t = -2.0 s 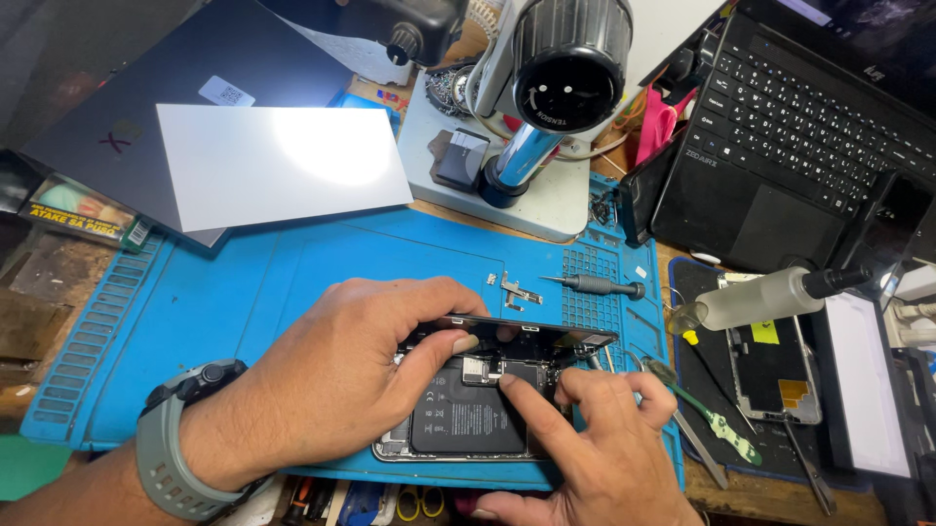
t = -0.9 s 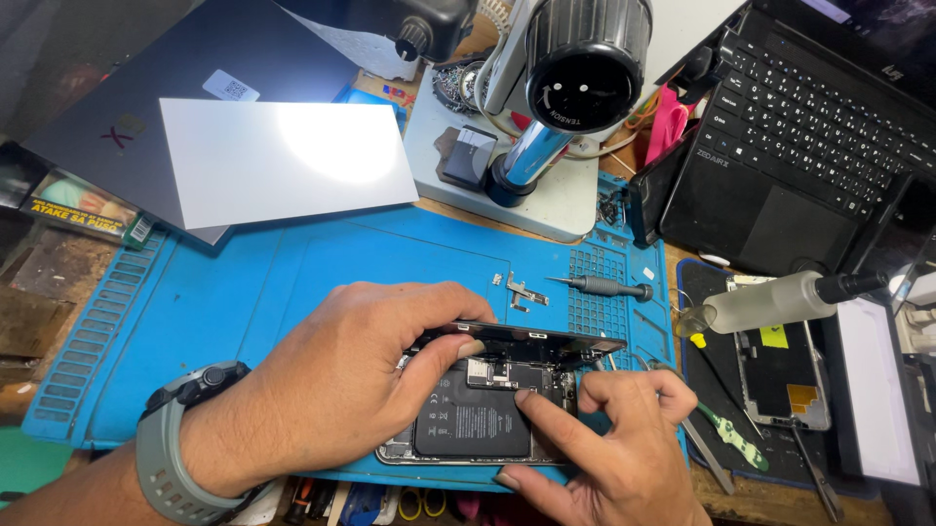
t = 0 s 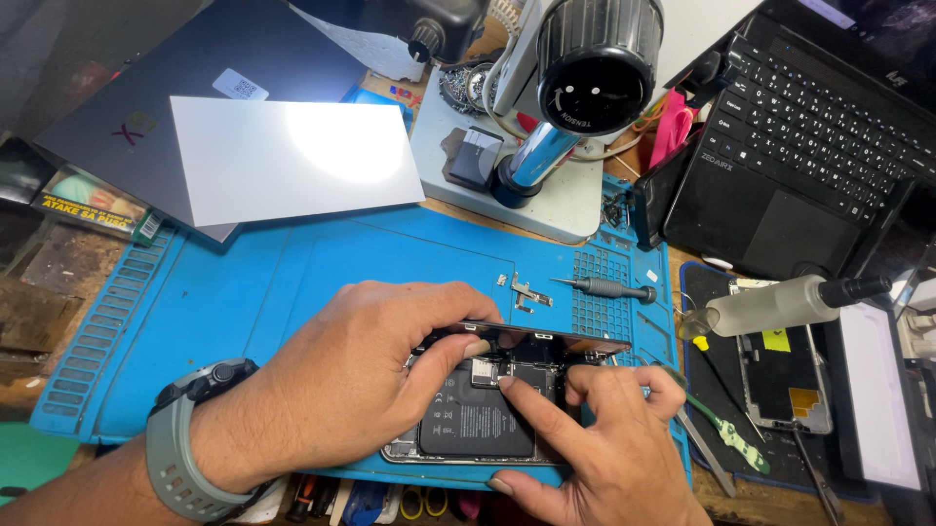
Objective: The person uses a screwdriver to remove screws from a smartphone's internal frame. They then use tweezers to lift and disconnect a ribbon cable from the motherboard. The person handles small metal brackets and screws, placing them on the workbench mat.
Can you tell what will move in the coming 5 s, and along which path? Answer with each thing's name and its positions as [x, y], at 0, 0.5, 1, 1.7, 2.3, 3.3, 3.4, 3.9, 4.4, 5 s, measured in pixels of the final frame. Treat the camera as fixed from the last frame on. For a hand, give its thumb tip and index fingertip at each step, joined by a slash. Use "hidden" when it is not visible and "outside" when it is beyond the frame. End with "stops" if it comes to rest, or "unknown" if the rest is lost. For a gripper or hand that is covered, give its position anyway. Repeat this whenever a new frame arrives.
black smartphone: [499, 394] [497, 395] [498, 397] [512, 419] [515, 426] [525, 437] [521, 435] [505, 447] stops
left hand: [470, 345]/[490, 323] [472, 341]/[489, 321] [472, 345]/[491, 326] [442, 408]/[483, 377] [435, 450]/[481, 405] [439, 488]/[484, 426] [434, 489]/[483, 428] [434, 488]/[483, 428] [433, 480]/[487, 430] [441, 517]/[511, 421]
right hand: [496, 492]/[515, 392] [479, 493]/[514, 389] [482, 499]/[511, 393] [702, 462]/[750, 436] [733, 425]/[767, 405] [637, 360]/[657, 329] [617, 342]/[631, 309] [617, 304]/[624, 282] [777, 380]/[789, 353] [664, 391]/[679, 355]

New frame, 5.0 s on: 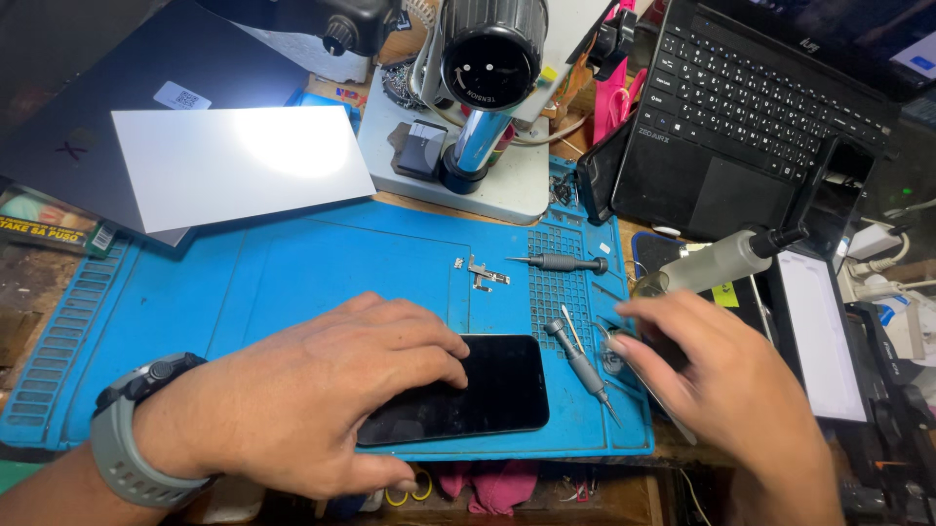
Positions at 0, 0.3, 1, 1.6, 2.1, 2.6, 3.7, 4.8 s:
larger L-shaped metal bracket: [490, 278] [490, 278] [490, 278] [477, 275] [477, 276] [471, 277] [484, 276] [484, 276]
small notched metal bracket: [475, 266] [475, 266] [475, 266] [475, 266] [475, 266] [460, 267] [474, 241] [480, 247]
left hand: [405, 484]/[463, 384] [467, 326]/[470, 276] [430, 282]/[413, 238] [319, 480]/[265, 303] [399, 290]/[388, 261] [434, 262]/[436, 248] [453, 272]/[450, 262] [460, 266]/[453, 253]
right hand: [617, 348]/[627, 313] [531, 273]/[532, 243] [505, 282]/[503, 261] [500, 283]/[498, 261] [487, 289]/[489, 267] [488, 285]/[490, 271] [517, 243]/[511, 224] [512, 258]/[507, 237]

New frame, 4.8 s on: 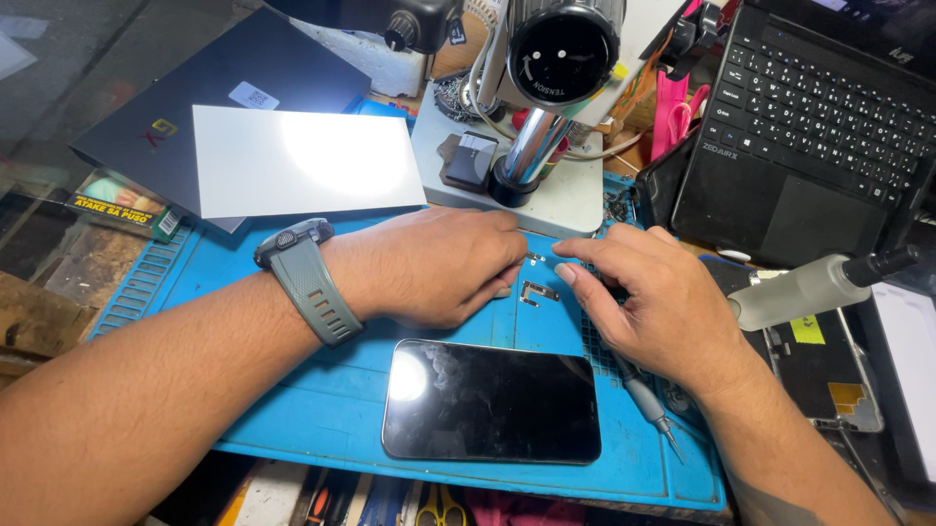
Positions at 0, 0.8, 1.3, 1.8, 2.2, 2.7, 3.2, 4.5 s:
left hand: [511, 282]/[504, 269] [523, 289]/[524, 273] [527, 294]/[520, 266] [522, 293]/[524, 266] [524, 299]/[524, 264] [524, 304]/[524, 271] [524, 308]/[527, 273] [498, 246]/[502, 242]
right hand: [567, 276]/[562, 255] [538, 309]/[553, 277] [542, 309]/[547, 280] [541, 314]/[549, 284] [543, 318]/[546, 283] [548, 313]/[546, 289] [552, 310]/[552, 292] [548, 276]/[541, 261]

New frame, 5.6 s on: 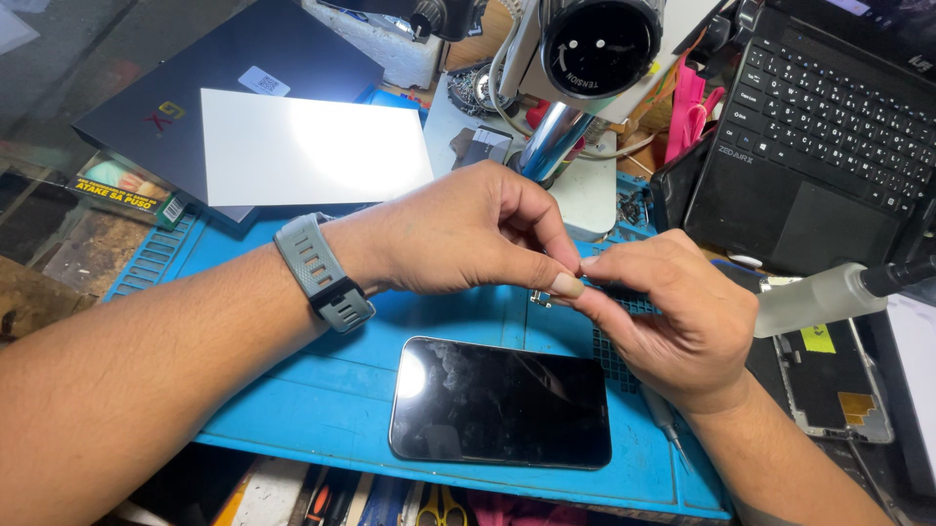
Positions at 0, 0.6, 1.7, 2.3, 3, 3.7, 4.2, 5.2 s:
left hand: [567, 289]/[570, 278] [568, 286]/[568, 280] [483, 298]/[487, 283] [505, 297]/[504, 268] [548, 278]/[540, 267] [493, 243]/[482, 238] [494, 243]/[477, 239] [485, 234]/[472, 232]
right hand: [565, 291]/[594, 263] [578, 279]/[591, 267] [581, 278]/[586, 263] [553, 290]/[555, 278] [574, 278]/[567, 275] [500, 318]/[492, 307] [524, 307]/[495, 293] [552, 321]/[511, 287]

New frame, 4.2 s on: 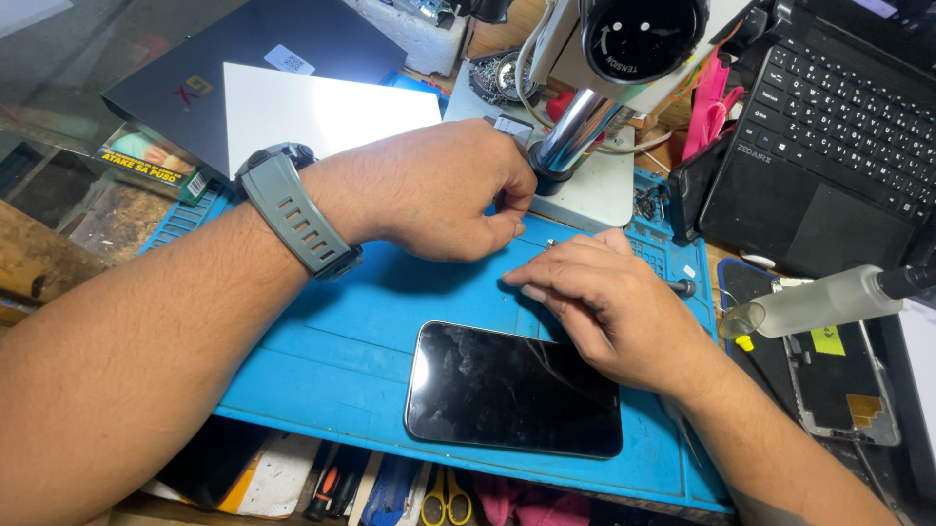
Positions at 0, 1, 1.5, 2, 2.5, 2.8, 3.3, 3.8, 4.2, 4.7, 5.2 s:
left hand: [512, 234]/[495, 229] [503, 224]/[489, 222] [498, 224]/[487, 225] [503, 228]/[491, 228] [550, 255]/[531, 258] [555, 258]/[534, 260] [556, 257]/[547, 250] [547, 232]/[520, 236] [539, 226]/[517, 227] [536, 225]/[518, 233] [568, 248]/[552, 258]
right hand: [540, 300]/[511, 285] [568, 316]/[528, 280] [554, 319]/[509, 275] [573, 296]/[544, 254] [554, 285]/[567, 252] [556, 276]/[567, 256] [579, 271]/[580, 265] [565, 286]/[567, 277] [545, 319]/[539, 300] [561, 309]/[538, 292] [563, 279]/[600, 243]

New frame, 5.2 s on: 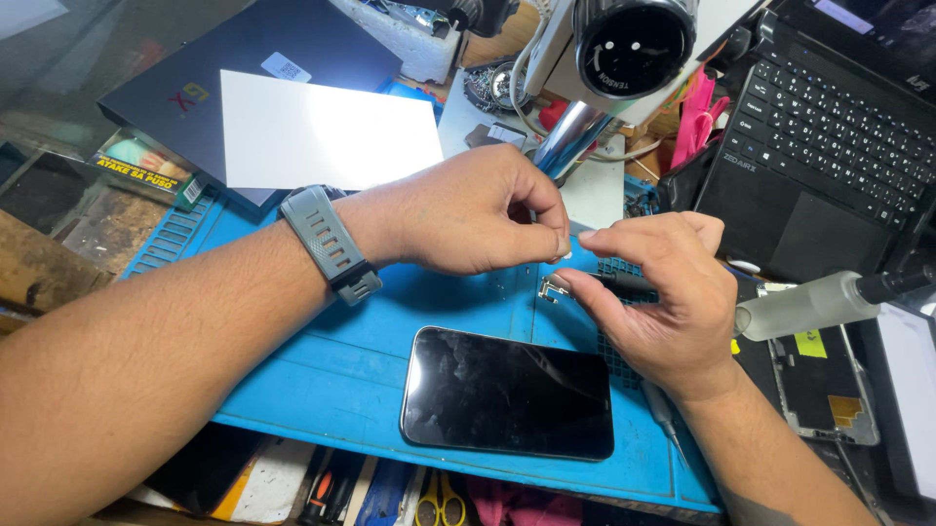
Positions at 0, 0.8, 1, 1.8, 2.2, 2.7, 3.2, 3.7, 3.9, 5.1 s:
left hand: [561, 251]/[545, 260] [568, 257]/[561, 277] [573, 255]/[568, 276] [600, 248]/[576, 261] [595, 244]/[581, 244] [599, 250]/[588, 236] [548, 205]/[535, 193] [520, 207]/[513, 187] [515, 213]/[499, 198] [467, 235]/[474, 233]
right hand: [556, 282]/[592, 247] [576, 263]/[600, 256] [582, 263]/[605, 257] [597, 257]/[624, 242] [603, 259]/[617, 243] [633, 248]/[625, 239] [562, 325]/[551, 313] [589, 301]/[567, 298] [597, 276]/[580, 276] [759, 197]/[710, 222]

